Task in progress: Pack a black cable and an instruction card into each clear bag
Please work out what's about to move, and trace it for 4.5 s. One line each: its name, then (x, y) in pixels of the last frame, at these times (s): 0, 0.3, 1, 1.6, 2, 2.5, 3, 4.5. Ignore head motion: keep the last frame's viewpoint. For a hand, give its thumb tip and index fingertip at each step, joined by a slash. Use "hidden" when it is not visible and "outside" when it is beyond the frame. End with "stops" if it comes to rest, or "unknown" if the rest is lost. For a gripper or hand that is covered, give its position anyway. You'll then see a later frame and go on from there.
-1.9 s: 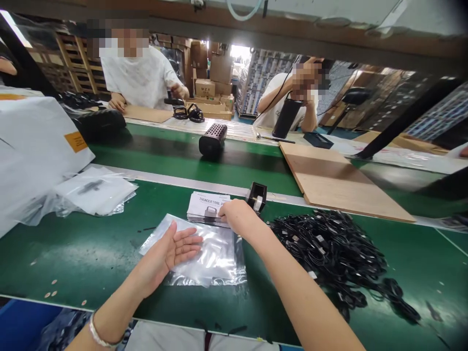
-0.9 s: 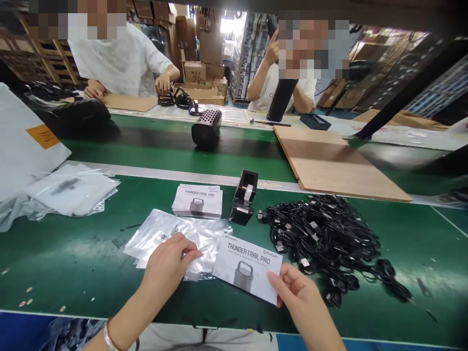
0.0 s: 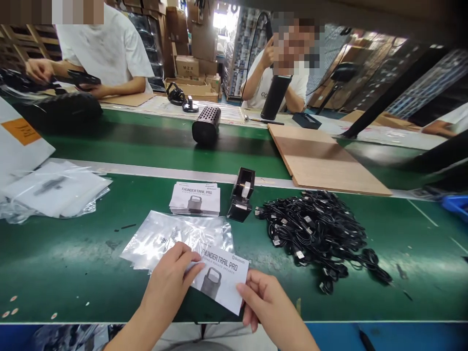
Thunder Trail Pro instruction card: (217, 276) (211, 264) (170, 257) stops
clear plastic bag: (179, 249) (178, 246) (182, 251) (185, 261) stops
coiled black cable: hidden hidden (301, 206) (274, 260) (249, 276) (242, 266) (235, 283) (235, 286)
left hand: (201, 261)/(200, 262) (199, 258)/(199, 264) (213, 259)/(207, 263) (260, 249)/(269, 253) (250, 260)/(262, 276) (239, 265)/(244, 249) (243, 280)/(249, 287) (238, 288)/(240, 269)
right hand: (234, 279)/(234, 291) (227, 267)/(230, 273) (305, 200)/(300, 199) (283, 237)/(273, 232) (270, 251)/(258, 254) (249, 269)/(248, 280) (247, 287)/(234, 285) (250, 276)/(254, 294)

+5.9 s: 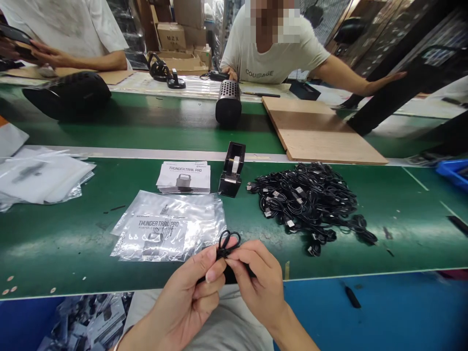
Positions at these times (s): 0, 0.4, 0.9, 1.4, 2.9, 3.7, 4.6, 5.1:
Thunder Trail Pro instruction card: (156, 232) (156, 232) (156, 232) (156, 232) (156, 232) (132, 234) (177, 233) (183, 231)
clear plastic bag: (168, 233) (168, 233) (168, 233) (168, 233) (166, 228) (59, 237) (162, 228) (172, 228)
coiled black cable: (223, 251) (221, 254) (217, 265) (214, 251) (209, 235) (111, 238) (172, 240) (181, 240)
left hand: (217, 251)/(229, 246) (217, 246)/(221, 276) (221, 249)/(222, 282) (215, 250)/(231, 250) (189, 236)/(192, 238) (99, 198)/(107, 195) (166, 200)/(180, 207) (156, 198)/(175, 195)
right hand: (235, 258)/(227, 263) (236, 250)/(231, 252) (232, 253)/(230, 264) (232, 249)/(234, 252) (218, 237)/(223, 238) (117, 232)/(131, 227) (199, 214)/(200, 203) (220, 213)/(199, 219)

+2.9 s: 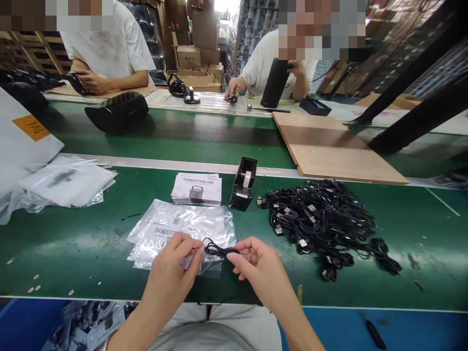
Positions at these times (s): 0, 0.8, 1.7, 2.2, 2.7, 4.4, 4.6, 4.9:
Thunder Trail Pro instruction card: (173, 239) (155, 246) (192, 246) (197, 244) (199, 239) hidden hidden hidden
clear plastic bag: (183, 241) (140, 245) (190, 241) (195, 244) (199, 239) hidden hidden hidden
coiled black cable: (220, 250) (139, 249) (188, 253) (196, 254) (203, 246) hidden hidden hidden
left hand: (201, 249)/(204, 251) (133, 211)/(137, 208) (185, 213)/(195, 220) (177, 212)/(191, 208) (197, 222)/(198, 226) unknown
right hand: (230, 253)/(234, 253) (145, 244)/(157, 240) (215, 229)/(214, 217) (234, 228)/(214, 234) (244, 183)/(243, 192) (223, 209)/(220, 186) (208, 204)/(199, 192) (208, 194)/(202, 196)

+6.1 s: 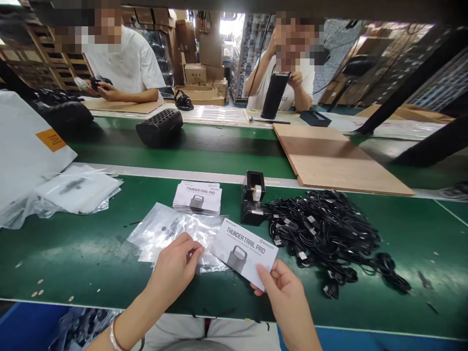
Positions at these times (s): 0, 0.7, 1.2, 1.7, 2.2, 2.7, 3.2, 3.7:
Thunder Trail Pro instruction card: (244, 253) (246, 254) (227, 275) (219, 273) (212, 274) (187, 233) stops
clear plastic bag: (183, 239) (183, 240) (184, 241) (181, 240) (181, 242) (187, 240) (192, 236) (185, 238)
coiled black cable: hidden hidden hidden hidden hidden hidden (283, 236) (209, 251)
left hand: (200, 248)/(200, 258) (202, 244)/(204, 257) (207, 252)/(207, 257) (202, 254)/(202, 258) (204, 257)/(202, 265) (207, 256)/(203, 264) (211, 250)/(208, 257) (205, 250)/(206, 254)
right hand: (258, 261)/(255, 260) (257, 264)/(254, 261) (236, 284)/(231, 280) (236, 284)/(234, 298) (233, 281)/(231, 299) (219, 248)/(218, 246) (282, 243)/(278, 242) (223, 259)/(218, 264)

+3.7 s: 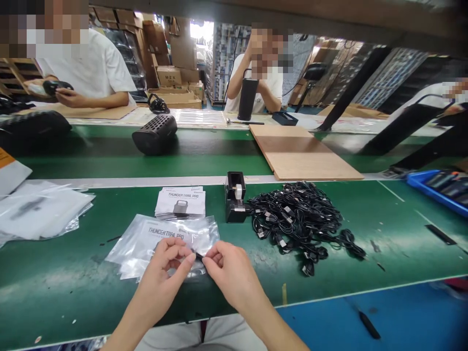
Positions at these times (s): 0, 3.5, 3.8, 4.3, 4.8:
Thunder Trail Pro instruction card: (165, 240) (173, 259) (180, 256) (174, 259) (180, 254)
clear plastic bag: (170, 246) (166, 262) (177, 254) (170, 256) (177, 250)
coiled black cable: (196, 255) (170, 282) (174, 274) (167, 276) (172, 261)
left hand: (192, 255)/(194, 259) (166, 259)/(165, 240) (183, 244)/(182, 249) (165, 235)/(174, 246) (158, 224)/(170, 234)
right hand: (211, 261)/(207, 267) (188, 286)/(192, 277) (178, 289)/(189, 251) (190, 244)/(185, 240) (197, 239)/(198, 230)

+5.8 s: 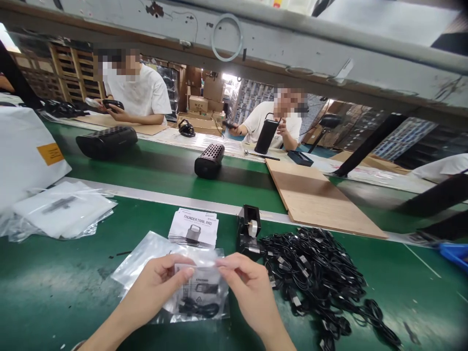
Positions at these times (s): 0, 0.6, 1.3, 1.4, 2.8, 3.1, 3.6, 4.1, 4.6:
coiled black cable: (199, 308) (204, 306) (204, 299) (203, 299) hidden hidden hidden hidden hidden
Thunder Trail Pro instruction card: (195, 227) (195, 227) (195, 227) (195, 227) (195, 227) (190, 232) (233, 310) (231, 292) (213, 326)
clear plastic bag: (145, 263) (145, 263) (145, 263) (145, 263) (145, 263) (145, 263) (171, 277) (167, 277) (174, 276)
left hand: (195, 269)/(198, 270) (185, 254)/(196, 253) (193, 263)/(190, 273) (192, 262)/(190, 273) unknown
right hand: (223, 264)/(214, 264) (228, 273)/(214, 276) (256, 250)/(252, 257) (256, 253)/(252, 261) (206, 240)/(203, 237) (204, 246)/(196, 245) (252, 308)/(255, 324) (247, 302)/(246, 314) (232, 322)/(234, 337)

